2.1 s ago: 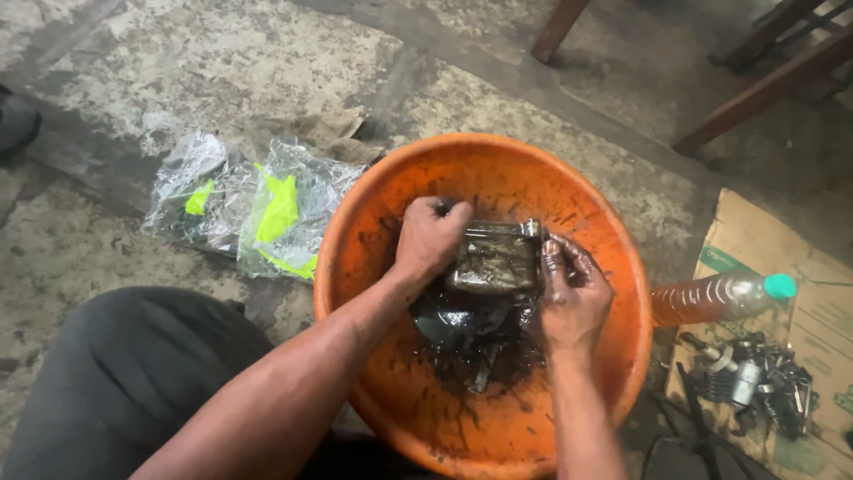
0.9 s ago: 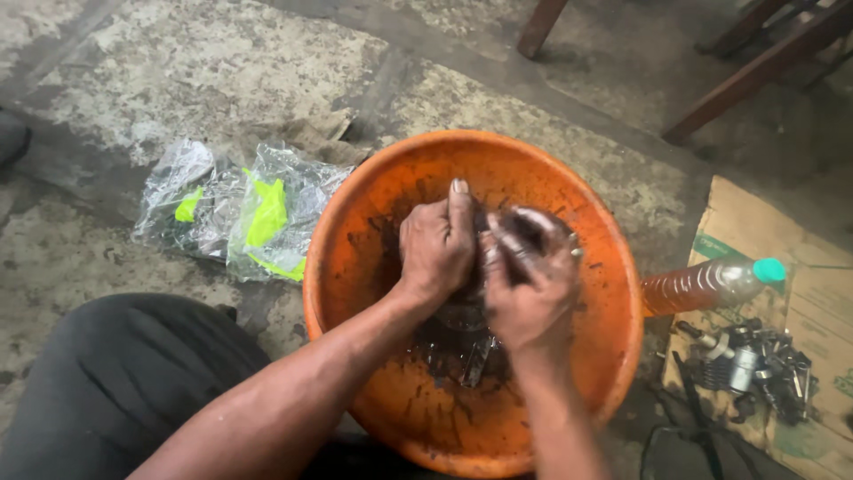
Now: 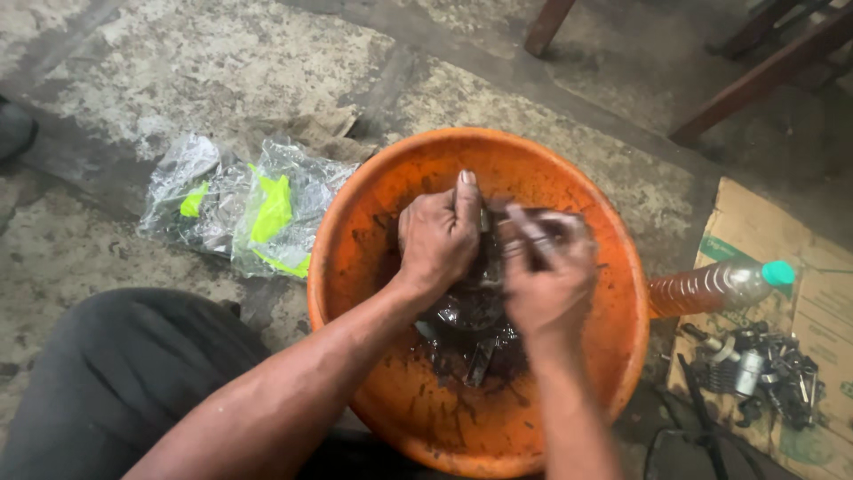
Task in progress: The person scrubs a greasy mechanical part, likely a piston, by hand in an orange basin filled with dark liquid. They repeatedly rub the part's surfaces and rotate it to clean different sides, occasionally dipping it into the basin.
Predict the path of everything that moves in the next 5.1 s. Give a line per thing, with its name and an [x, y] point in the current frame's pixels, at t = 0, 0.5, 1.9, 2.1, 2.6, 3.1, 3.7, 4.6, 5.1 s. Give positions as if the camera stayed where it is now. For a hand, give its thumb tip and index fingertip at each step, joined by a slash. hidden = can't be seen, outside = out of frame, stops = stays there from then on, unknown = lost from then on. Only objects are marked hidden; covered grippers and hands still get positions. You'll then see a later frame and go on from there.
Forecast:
greasy metal engine cover: [490, 251] [516, 247] [506, 243] [476, 260] [508, 244] [509, 239] [472, 256] [498, 248] [524, 274]
dark piece of sandpaper: [522, 237] [569, 244] [577, 244] [496, 241] [566, 236] [563, 243] [559, 251] [542, 258] [568, 254]
left hand: [470, 176]/[465, 224] [457, 177]/[459, 223] [444, 166]/[447, 212] [463, 178]/[461, 224] [454, 174]/[453, 216] [422, 158]/[456, 184] [502, 207]/[482, 232] [520, 226]/[511, 240] [539, 244]/[526, 247]
right hand: [517, 234]/[531, 228] [557, 223]/[554, 229] [571, 228]/[576, 212] [505, 250]/[513, 232] [557, 237]/[560, 222] [606, 263]/[589, 216] [578, 231]/[565, 229] [564, 234]/[558, 240] [594, 220]/[590, 226]

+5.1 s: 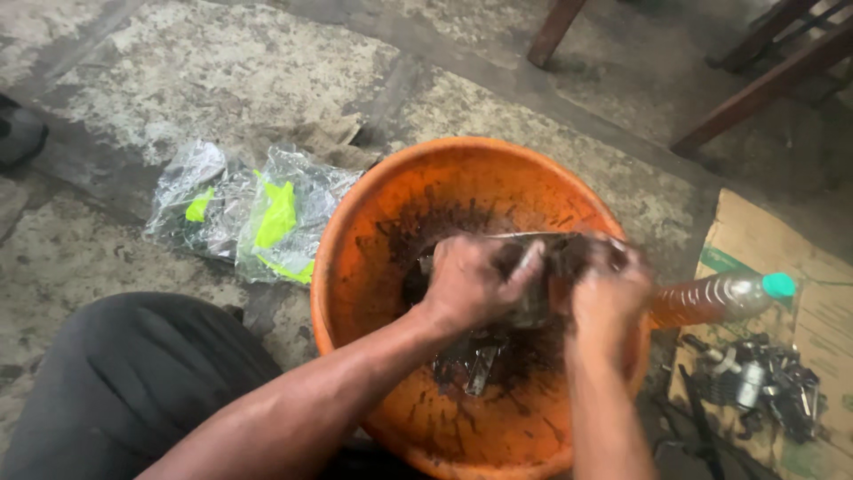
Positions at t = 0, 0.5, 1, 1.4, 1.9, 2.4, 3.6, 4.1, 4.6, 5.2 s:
greasy metal engine cover: [526, 280] [514, 266] [498, 257] [501, 272] [496, 270] [499, 264] [486, 257] [484, 260] [489, 257] [476, 273]
dark piece of sandpaper: [570, 260] [628, 247] [530, 254] [544, 251] [540, 252] [544, 253] [515, 257] [515, 257] [536, 266] [526, 244]
left hand: [542, 249]/[528, 253] [503, 212]/[496, 242] [487, 195]/[485, 225] [505, 221]/[498, 233] [495, 224]/[491, 229] [491, 217]/[479, 232] [485, 207]/[474, 229] [486, 209]/[482, 228] [492, 207]/[486, 225] [495, 189]/[489, 231]
right hand: [596, 225]/[592, 232] [644, 229]/[651, 224] [532, 253]/[533, 246] [535, 241]/[541, 234] [537, 248]/[546, 238] [535, 252]/[532, 240] [518, 266]/[518, 251] [523, 259]/[522, 244] [535, 261]/[533, 241] [532, 253]/[531, 239]

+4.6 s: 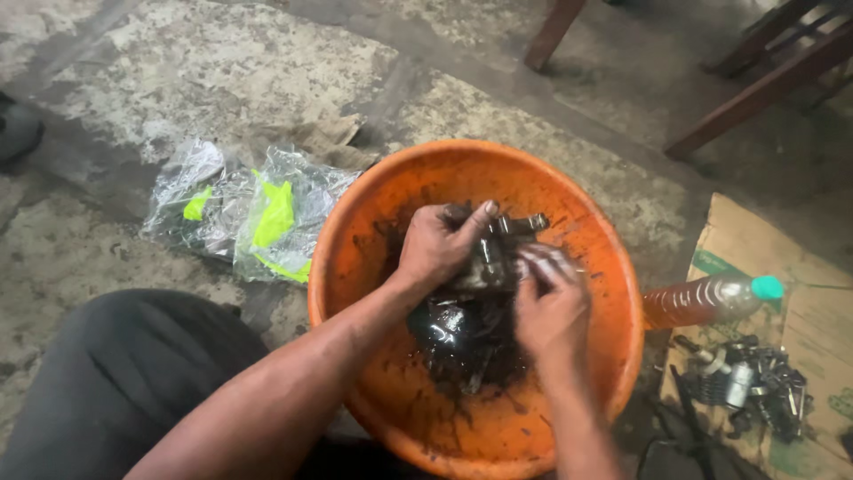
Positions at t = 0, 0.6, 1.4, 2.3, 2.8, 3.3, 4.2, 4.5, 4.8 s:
greasy metal engine cover: [488, 257] [474, 273] [476, 303] [491, 299] [495, 305] [489, 302] [498, 321] [497, 276] [490, 288]
dark piece of sandpaper: [533, 267] [524, 245] [565, 266] [555, 249] [575, 259] [543, 268] [587, 257] [591, 267] [519, 262]
left hand: [491, 209]/[485, 226] [494, 191]/[487, 232] [503, 203]/[498, 234] [525, 224]/[492, 264] [522, 224]/[497, 261] [512, 222]/[515, 238] [519, 256]/[497, 282] [498, 230]/[491, 238] [504, 272]/[505, 257]
right hand: [532, 262]/[531, 243] [530, 254]/[529, 240] [564, 264]/[570, 250] [577, 246]/[567, 238] [605, 240]/[600, 230] [560, 248]/[566, 237] [606, 242]/[610, 229] [604, 247]/[594, 238] [531, 254]/[536, 239]

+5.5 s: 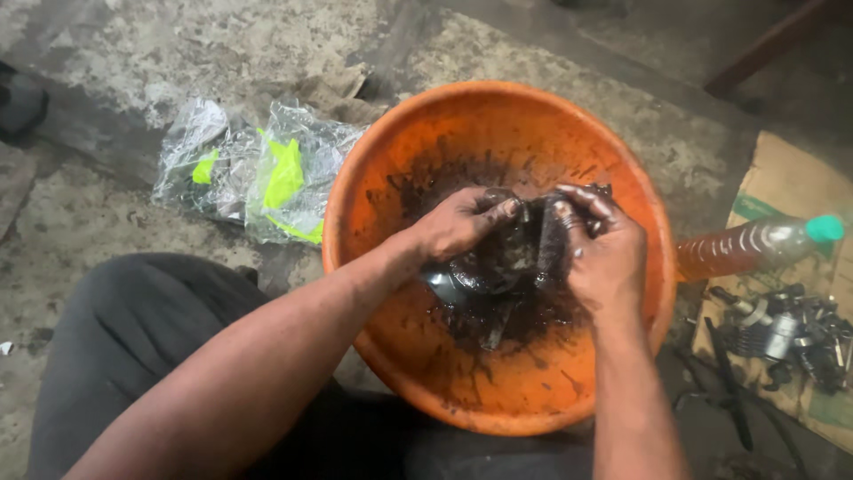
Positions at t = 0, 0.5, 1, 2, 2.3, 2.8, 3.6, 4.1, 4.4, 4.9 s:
greasy metal engine cover: [513, 243] [513, 272] [520, 290] [499, 250] [509, 252] [507, 249] [512, 253] [528, 247] stops
dark piece of sandpaper: [550, 240] [551, 252] [569, 288] [557, 222] [558, 236] [561, 232] [567, 238] [590, 237] [575, 235] [568, 234]
left hand: [516, 209]/[522, 222] [520, 247]/[527, 253] [530, 258]/[536, 271] [519, 220]/[523, 232] [525, 226]/[530, 236] [525, 221]/[531, 231] [530, 227]/[535, 232] [525, 216]/[533, 225] [534, 226]/[540, 233] [532, 228]/[539, 234]
right hand: [559, 210]/[559, 192] [541, 244]/[544, 238] [558, 270]/[563, 262] [555, 225]/[554, 213] [556, 232]/[559, 211] [555, 228]/[558, 212] [562, 222]/[566, 211] [593, 221]/[594, 218] [574, 224]/[573, 218] [567, 230]/[568, 223]

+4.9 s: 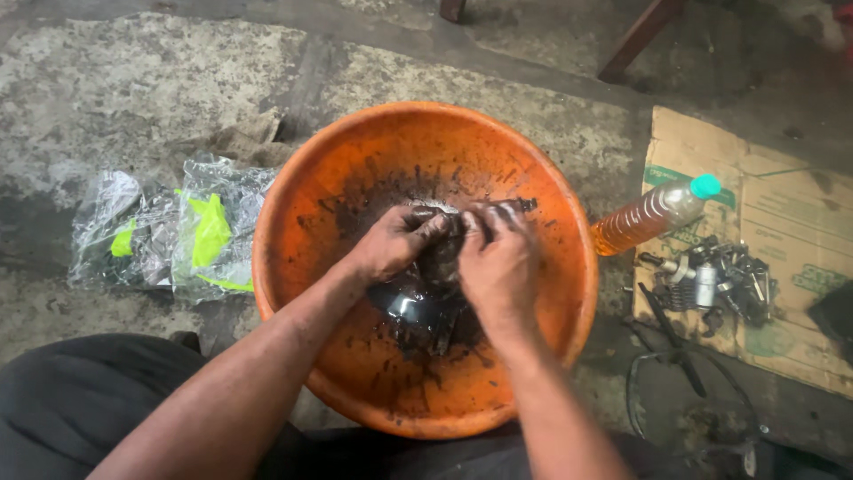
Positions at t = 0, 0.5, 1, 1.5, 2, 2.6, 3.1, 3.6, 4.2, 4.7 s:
greasy metal engine cover: [443, 251] [440, 252] [441, 256] [442, 257] [446, 255] [442, 250] [448, 256] [467, 239] [457, 241] [455, 240]
dark piece of sandpaper: [477, 227] [474, 228] [468, 242] [480, 212] [474, 260] [474, 237] [471, 246] [517, 229] [483, 246] [487, 236]
left hand: [445, 228]/[455, 231] [441, 223]/[451, 228] [441, 224]/[452, 228] [445, 229]/[457, 234] [441, 226]/[451, 229] [443, 224]/[452, 232] [445, 223]/[456, 227] [436, 210]/[447, 226] [444, 209]/[456, 221] [445, 214]/[445, 202]
right hand: [475, 224]/[475, 216] [466, 217]/[465, 210] [464, 226]/[466, 222] [476, 205]/[484, 189] [472, 240]/[469, 234] [464, 222]/[465, 214] [474, 238]/[471, 231] [510, 235]/[503, 218] [475, 231]/[488, 223] [484, 234]/[486, 221]

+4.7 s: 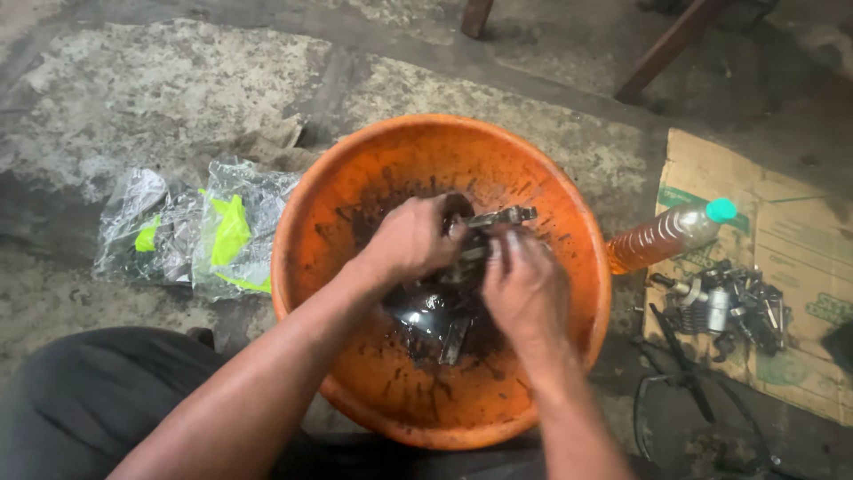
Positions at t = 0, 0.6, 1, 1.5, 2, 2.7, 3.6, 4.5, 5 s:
dark piece of sandpaper: [501, 248] [502, 247] [499, 248] [511, 226] [499, 231] [502, 225] [526, 238] [517, 236] [510, 228]
left hand: [461, 224]/[461, 212] [447, 223]/[443, 186] [479, 249]/[466, 233] [462, 242]/[467, 227] [463, 238]/[458, 229] [474, 243]/[455, 234] [456, 238]/[462, 222] [457, 237]/[459, 218] [473, 230]/[460, 211]
right hand: [498, 246]/[501, 233] [491, 235]/[499, 221] [505, 225]/[512, 221] [509, 215]/[516, 209] [501, 211]/[508, 206] [514, 197]/[521, 203] [541, 221]/[531, 225] [522, 213]/[525, 218] [520, 203]/[525, 195]

